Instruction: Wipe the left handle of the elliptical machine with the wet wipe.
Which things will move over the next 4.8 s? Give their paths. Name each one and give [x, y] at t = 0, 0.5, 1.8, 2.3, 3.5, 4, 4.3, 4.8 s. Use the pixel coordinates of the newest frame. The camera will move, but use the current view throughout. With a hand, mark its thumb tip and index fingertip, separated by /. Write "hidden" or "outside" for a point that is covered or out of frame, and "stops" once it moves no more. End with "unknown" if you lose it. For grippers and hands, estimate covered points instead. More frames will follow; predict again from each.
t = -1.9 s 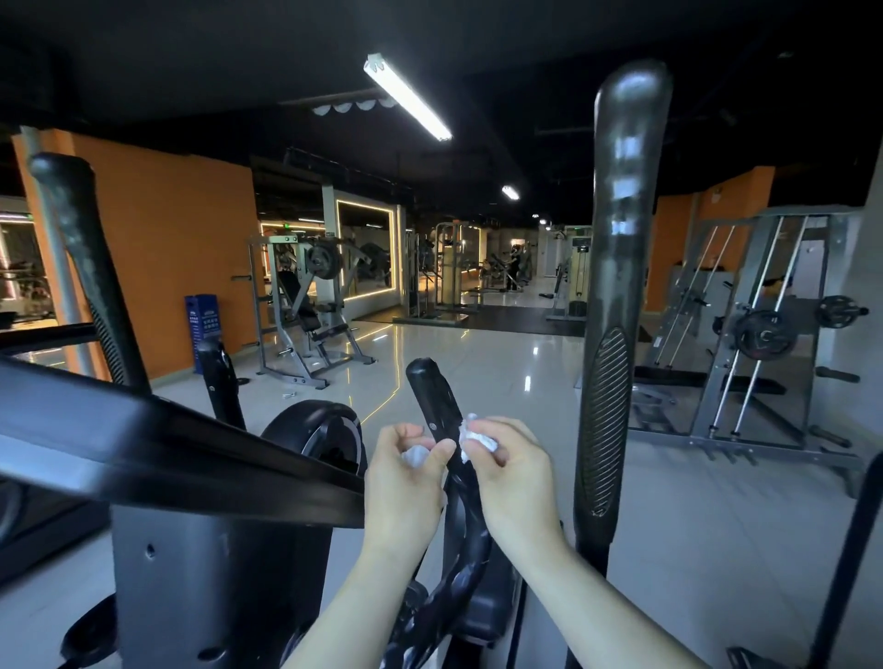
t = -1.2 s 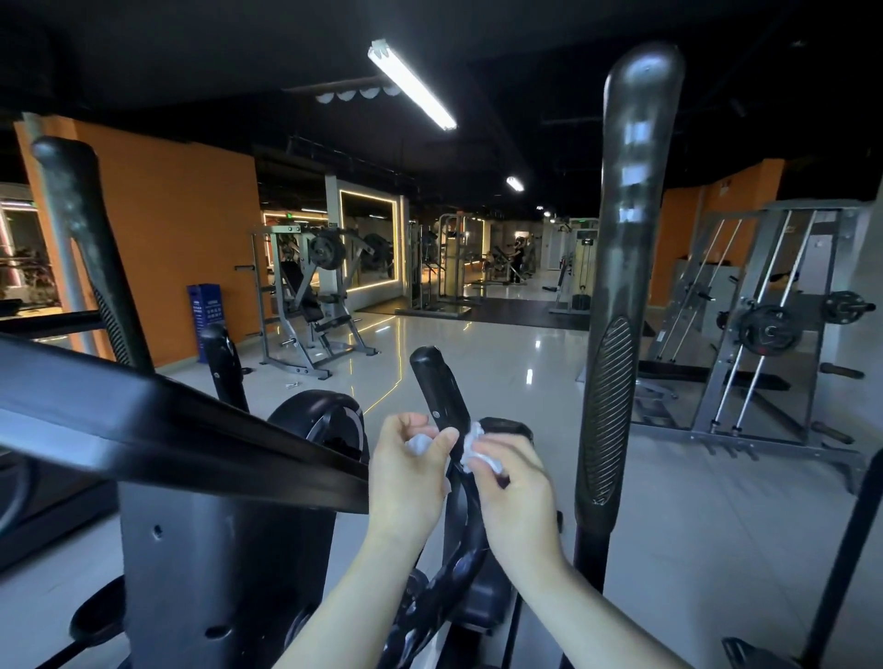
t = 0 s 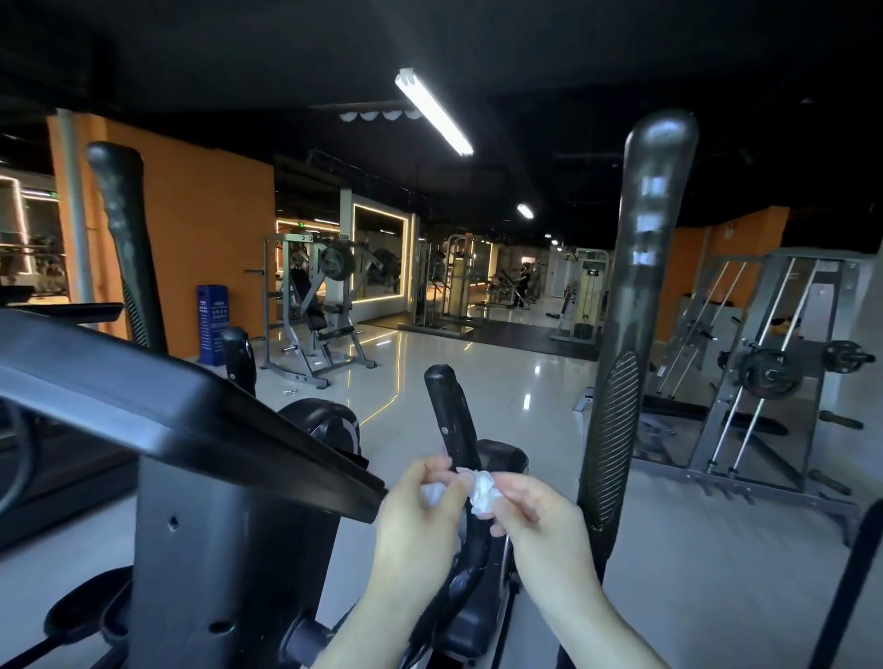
white wet wipe: [481, 492] [438, 418] [420, 392] [419, 406] [444, 455] [450, 466] [459, 478] [470, 463]
crumpled pale wipe wrapper: [432, 492] [403, 448] hidden hidden hidden hidden hidden [421, 474]
left hand: [466, 471]/[458, 464] [435, 413]/[440, 419] [411, 385]/[419, 389] [413, 399]/[423, 392] [437, 438]/[455, 451] [441, 454]/[455, 458] [440, 464]/[457, 476] [447, 458]/[466, 469]
right hand: [496, 505]/[481, 487] [494, 430]/[483, 415] [484, 442]/[462, 417] [480, 443]/[462, 416] [485, 453]/[464, 413] [486, 458]/[468, 414] [476, 461]/[470, 440] [484, 466]/[474, 461]

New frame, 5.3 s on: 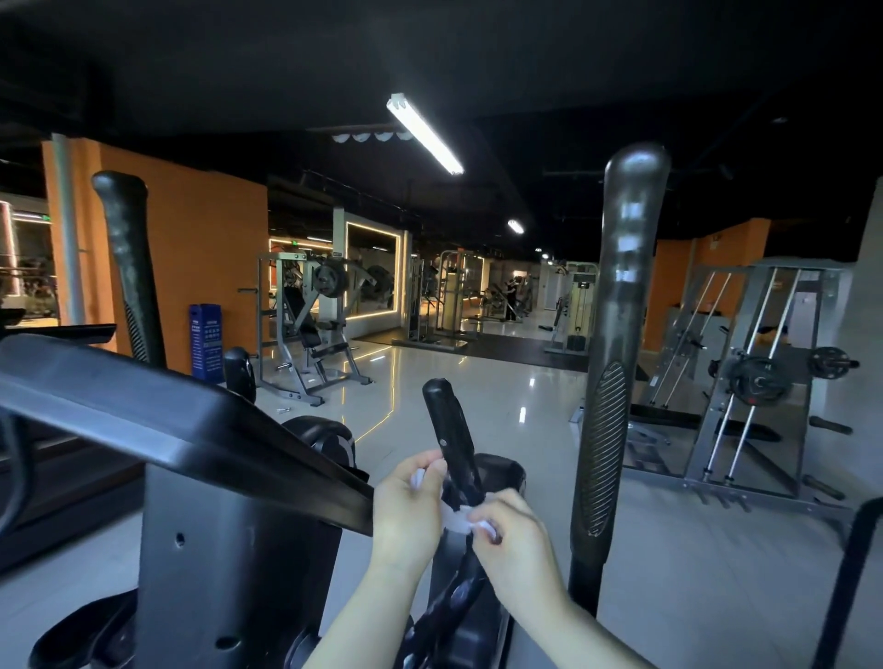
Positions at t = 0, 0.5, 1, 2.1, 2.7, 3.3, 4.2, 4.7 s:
white wet wipe: [466, 521] [475, 490] [470, 456] [469, 465] [484, 512] [465, 573] [476, 543] [460, 519]
crumpled pale wipe wrapper: [418, 477] [418, 473] [418, 475] [425, 493] [430, 506] [432, 508] [433, 507] [423, 520]
left hand: [441, 465]/[451, 460] [445, 459]/[444, 458] [445, 459]/[443, 457] [452, 478]/[450, 475] [459, 494]/[453, 488] [465, 500]/[454, 496] [465, 501]/[455, 498] [451, 504]/[453, 514]
right hand: [485, 534]/[466, 532] [476, 497]/[467, 500] [465, 470]/[460, 469] [477, 475]/[469, 471] [492, 521]/[484, 522] [477, 596]/[469, 596] [492, 553]/[479, 549] [492, 504]/[475, 492]

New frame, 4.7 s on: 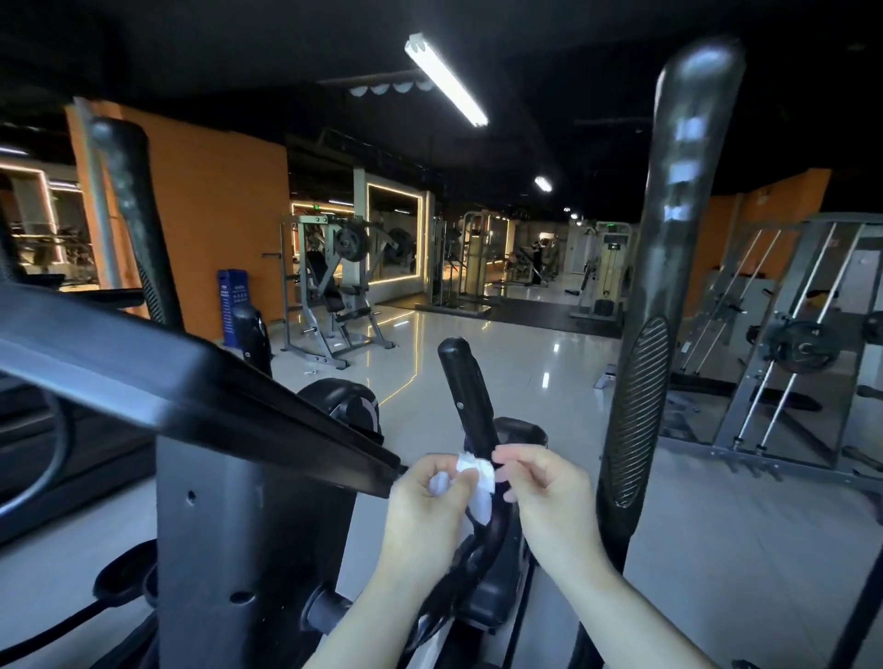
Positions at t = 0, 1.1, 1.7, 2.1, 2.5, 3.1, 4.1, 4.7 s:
white wet wipe: [477, 483] [462, 453] [465, 452] [485, 499] [471, 466] [468, 528] [485, 517] [497, 507]
crumpled pale wipe wrapper: [439, 483] [440, 464] [438, 461] hidden hidden hidden [443, 536] hidden
left hand: [468, 467]/[470, 477] [466, 445]/[465, 449] [460, 439]/[462, 440] [466, 487]/[477, 510] [454, 454]/[473, 480] [465, 504]/[456, 530] [453, 557]/[446, 564] [443, 571]/[438, 570]
right hand: [512, 469]/[493, 456] [507, 468]/[491, 434] [512, 473]/[494, 439] [514, 479]/[495, 441] [514, 479]/[494, 439] [502, 514]/[490, 496] [504, 536]/[482, 533] [497, 524]/[495, 519]

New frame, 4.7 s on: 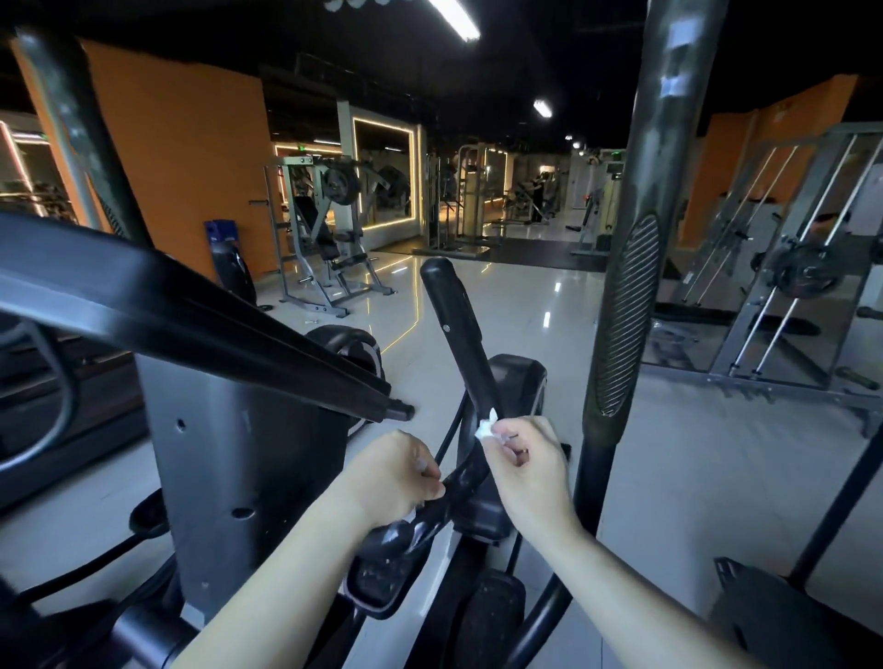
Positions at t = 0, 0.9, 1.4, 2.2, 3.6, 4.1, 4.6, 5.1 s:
white wet wipe: [488, 428] [477, 465] [448, 500] [478, 458] [457, 515] [477, 477] [494, 444] [455, 489]
left hand: [438, 487]/[432, 486] [405, 521]/[392, 533] [402, 524]/[389, 541] [403, 522]/[387, 532] [411, 525]/[396, 540] [407, 524]/[387, 529] [404, 521]/[390, 533] [402, 524]/[389, 537]
right hand: [489, 444]/[486, 439] [500, 466]/[482, 455] [456, 507]/[445, 501] [493, 469]/[481, 464] [457, 515]/[460, 525] unknown

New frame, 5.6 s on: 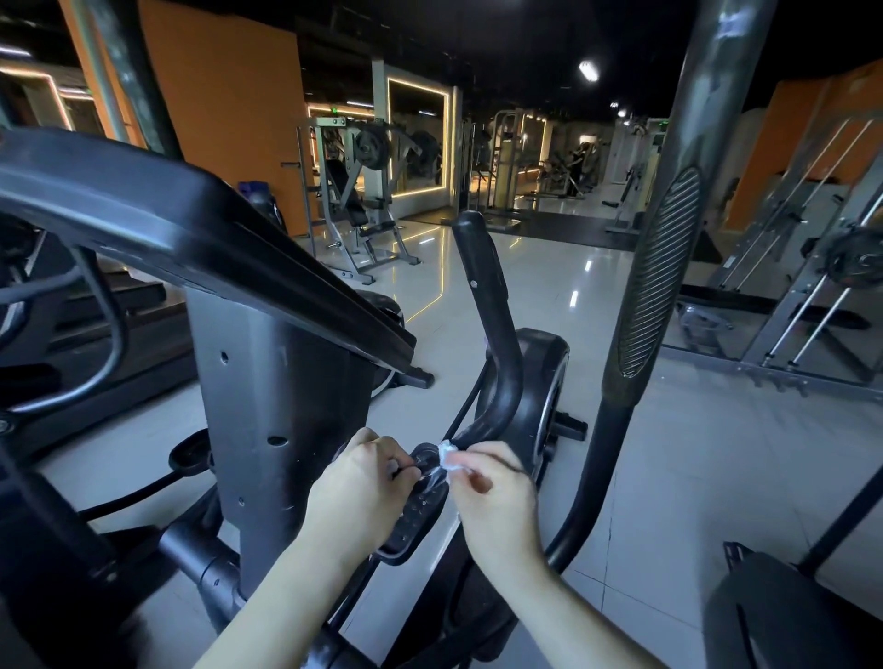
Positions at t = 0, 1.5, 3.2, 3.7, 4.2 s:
white wet wipe: [450, 457] [441, 454] hidden hidden [377, 464]
crumpled pale wipe wrapper: [395, 468] [394, 470] [366, 482] [363, 481] hidden
left hand: [413, 463]/[409, 477] [405, 463]/[408, 465] [377, 473]/[382, 463] [379, 478]/[377, 466] [372, 491]/[370, 474]
right hand: [451, 471]/[439, 462] [459, 451]/[431, 445] unknown

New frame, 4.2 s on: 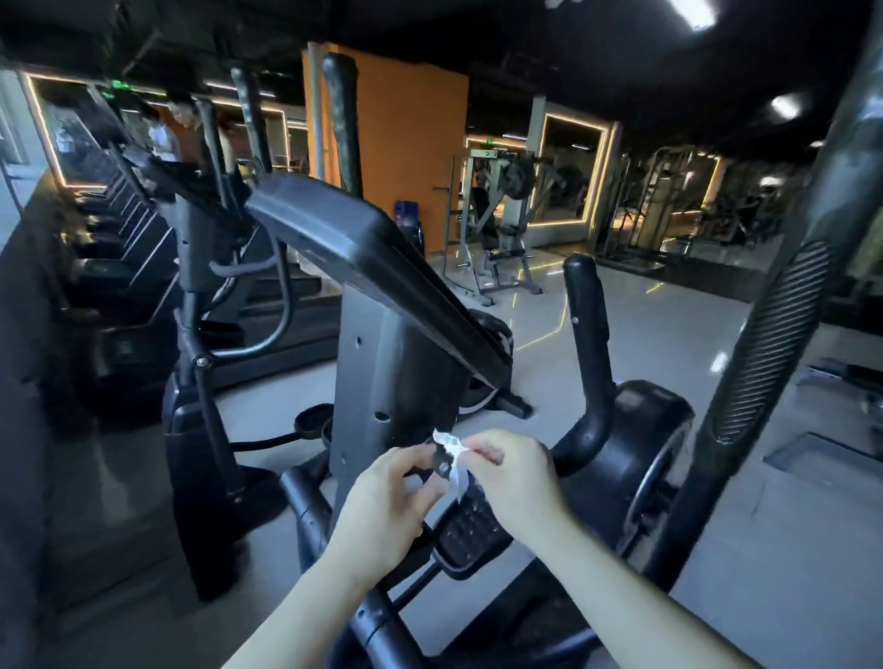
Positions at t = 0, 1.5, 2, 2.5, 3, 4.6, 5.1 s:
white wet wipe: [453, 458] [436, 459] [457, 483] [440, 459] [449, 470] hidden [447, 472]
left hand: [443, 479]/[445, 464] [436, 458]/[437, 467] [460, 482]/[460, 499] [440, 458]/[439, 469] [448, 465]/[451, 494] [451, 440]/[447, 448] [442, 478]/[446, 478]
right hand: [466, 457]/[460, 457] [528, 473]/[516, 471] stops

